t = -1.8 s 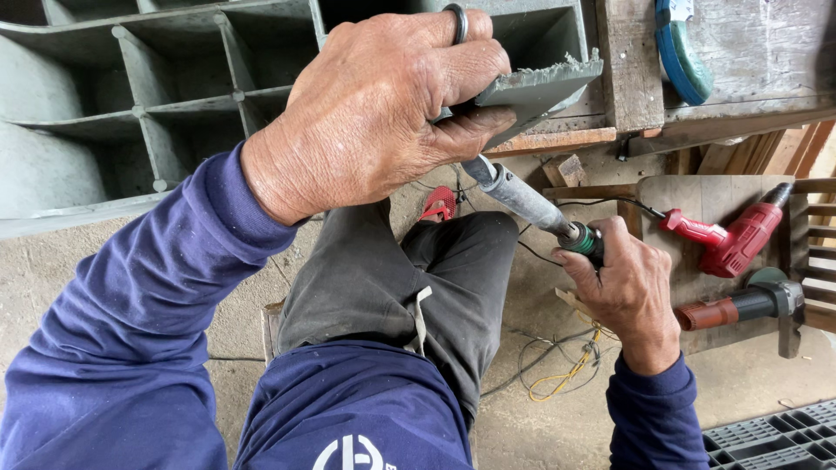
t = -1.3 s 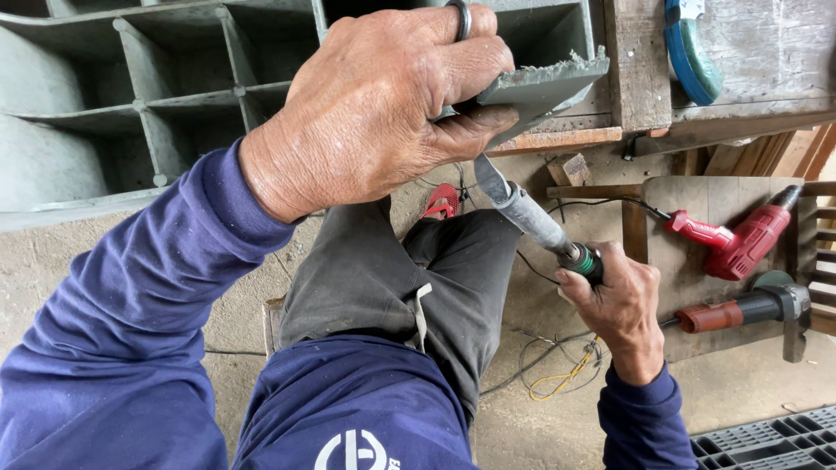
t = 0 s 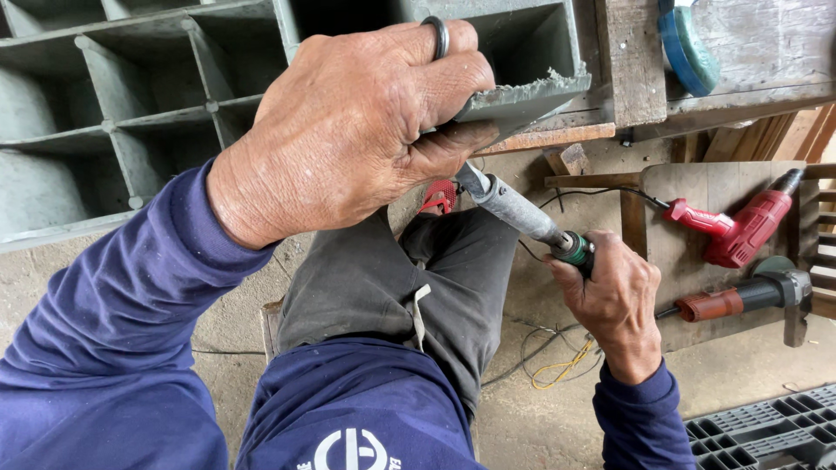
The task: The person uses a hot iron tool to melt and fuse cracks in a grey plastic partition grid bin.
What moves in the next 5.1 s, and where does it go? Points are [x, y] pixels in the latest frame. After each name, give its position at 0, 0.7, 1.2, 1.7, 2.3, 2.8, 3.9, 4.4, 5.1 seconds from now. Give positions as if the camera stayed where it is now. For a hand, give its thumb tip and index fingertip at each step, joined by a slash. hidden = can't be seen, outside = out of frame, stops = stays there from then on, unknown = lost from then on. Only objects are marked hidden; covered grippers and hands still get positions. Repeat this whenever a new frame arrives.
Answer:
soldering iron with green handle: [528, 219] [559, 268] [516, 254] [513, 252] [503, 252] [483, 235] [515, 222] [536, 217] [533, 219]
left hand: [498, 146]/[474, 102] [515, 141]/[498, 92] [504, 142]/[483, 103] [506, 137]/[496, 90] [516, 134]/[528, 68] [521, 124]/[524, 77] [532, 136]/[539, 72] [539, 142]/[535, 89] [540, 133]/[525, 88]
right hand: [545, 256]/[587, 240] [554, 304]/[573, 292] [513, 294]/[525, 282] [506, 294]/[516, 287] [494, 298]/[496, 291] [486, 281]/[500, 272] [526, 264]/[557, 251] [547, 256]/[586, 243] [550, 269]/[590, 256]

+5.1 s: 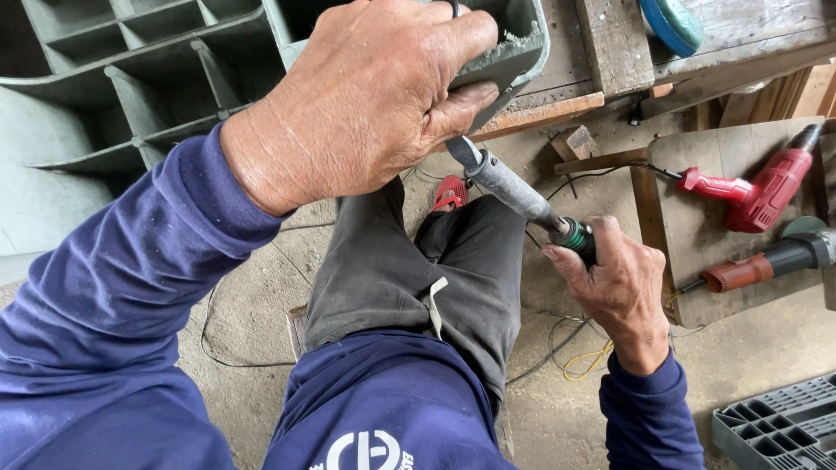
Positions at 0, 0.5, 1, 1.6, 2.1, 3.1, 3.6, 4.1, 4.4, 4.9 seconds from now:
soldering iron with green handle: [522, 198] [509, 201] [495, 207] [447, 207] [445, 205] [435, 210] [434, 208] [434, 206] [441, 219] [463, 203]
left hand: [491, 102]/[469, 62] [489, 110]/[471, 60] [483, 90]/[471, 53] [485, 76]/[482, 37] [481, 81]/[447, 56] [476, 89]/[453, 57] [475, 91]/[455, 60] [481, 82]/[442, 68] [474, 82]/[468, 30] [473, 80]/[482, 40]
right hand: [546, 245]/[584, 227] [519, 243]/[551, 229] [502, 258]/[514, 257] [447, 269]/[446, 262] [444, 264]/[447, 261] [430, 259]/[438, 258] [430, 259]/[438, 258] [430, 265]/[432, 262] [432, 275]/[428, 269] [447, 266]/[439, 259]

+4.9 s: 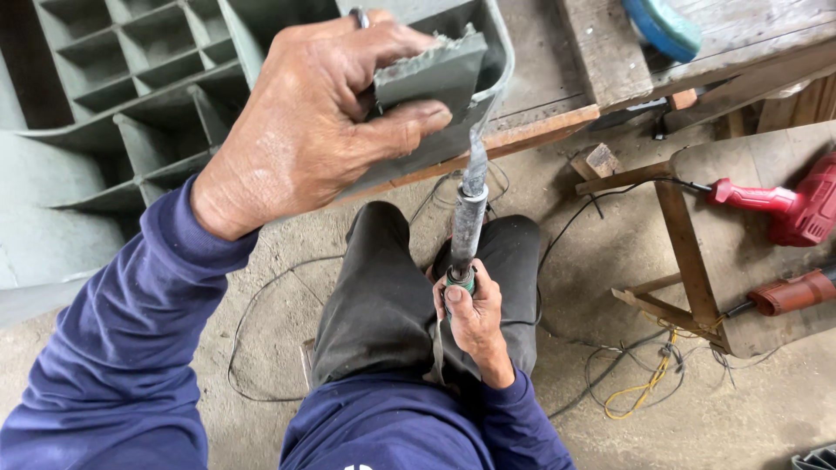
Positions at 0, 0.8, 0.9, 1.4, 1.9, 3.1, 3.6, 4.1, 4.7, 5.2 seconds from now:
soldering iron with green handle: [468, 225] [459, 216] [458, 214] [731, 207] outside outside outside outside outside outside
left hand: [430, 114]/[434, 77] [434, 127]/[422, 116] [438, 127]/[426, 115] [499, 214]/[512, 191] [778, 134]/[795, 73] outside unknown
right hand: [452, 288]/[447, 281] [452, 276]/[450, 273] [452, 273]/[450, 270] [684, 277]/[686, 284] [744, 116]/[753, 102] outside outside outside outside outside

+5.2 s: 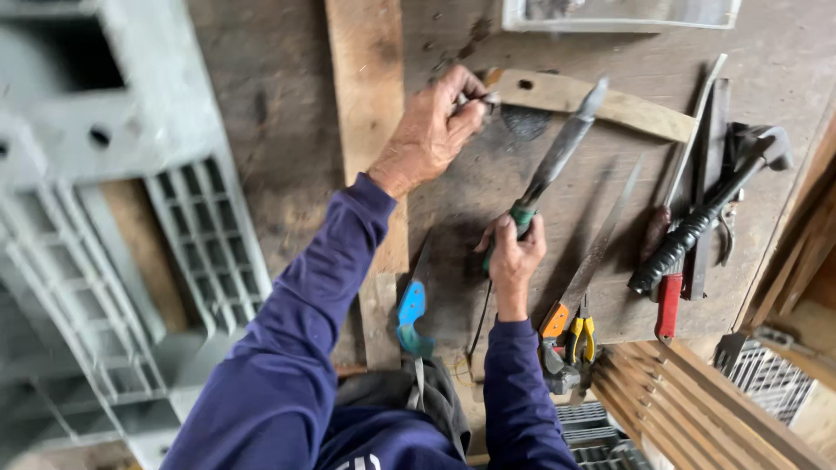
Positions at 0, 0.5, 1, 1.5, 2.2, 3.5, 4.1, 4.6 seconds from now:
soldering iron with green handle: [554, 163] [465, 248] [235, 396] [172, 425] [174, 437] [198, 451] [223, 406] [278, 411]
small crumpled grey rag: [478, 107] [393, 327] outside outside outside outside [137, 464] outside
left hand: [481, 108]/[480, 104] [386, 325]/[396, 325] outside outside/[206, 468] outside outside outside/[132, 451] outside/[77, 461]
right hand: [507, 215]/[507, 218] [440, 298]/[443, 294] [262, 457]/[272, 440] [202, 467]/[221, 447] outside/[227, 455] outside [233, 467]/[240, 454] outside/[264, 451]

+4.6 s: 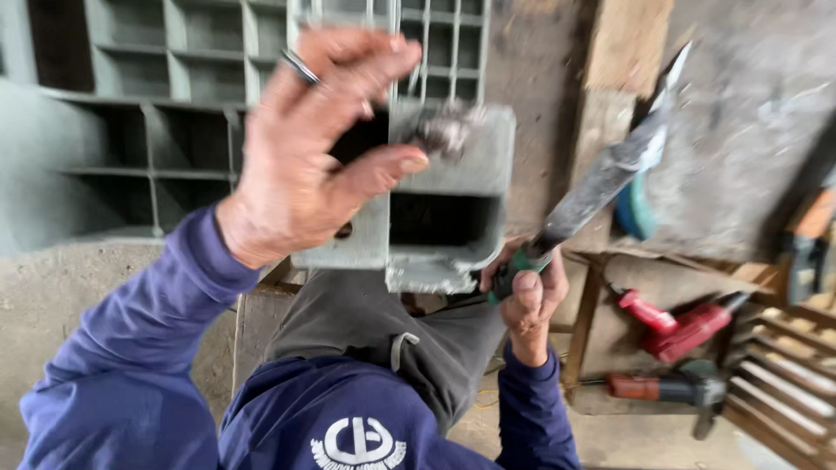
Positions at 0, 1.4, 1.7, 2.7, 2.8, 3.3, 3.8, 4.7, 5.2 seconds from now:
soldering iron with green handle: [588, 196] [469, 256] [460, 259] [469, 281] [468, 280] [472, 268] [484, 264] [511, 264] [514, 268]
left hand: [421, 188]/[417, 83] [541, 235]/[559, 208] [545, 251]/[573, 223] [529, 241]/[549, 213] [530, 249]/[544, 217] [527, 278]/[521, 238] [521, 264]/[511, 229] [532, 267]/[550, 243] [519, 260]/[543, 240]
right hand: [531, 273]/[517, 244] [447, 305]/[446, 292] [442, 308]/[444, 293] [437, 331]/[453, 313] [439, 328]/[460, 311] [467, 315]/[491, 301] [483, 308]/[510, 294] [511, 309]/[545, 299] [517, 307]/[550, 298]

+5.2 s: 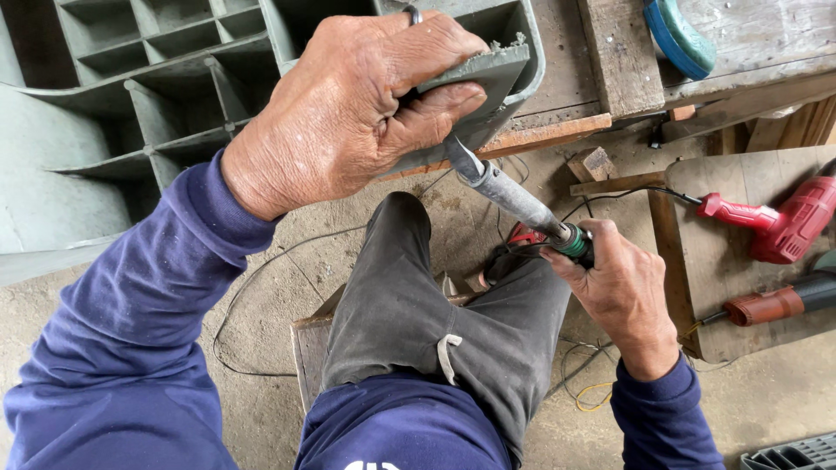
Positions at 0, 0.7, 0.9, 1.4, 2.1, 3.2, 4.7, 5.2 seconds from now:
soldering iron with green handle: [525, 206] [525, 206] [529, 216] [524, 210] [540, 198] [540, 191] [533, 202] [536, 202]
left hand: [463, 107]/[475, 56] [468, 104]/[473, 56] [466, 109]/[465, 58] [476, 118]/[459, 65] [478, 115]/[451, 65] [471, 112]/[446, 69] [469, 115]/[475, 50] [471, 114]/[473, 53]
right hand: [545, 251]/[582, 228] [546, 256]/[583, 233] [546, 263]/[581, 243] [542, 255]/[578, 236] [564, 237]/[597, 209] [560, 233]/[597, 209] [548, 244]/[587, 223] [550, 244]/[592, 225]

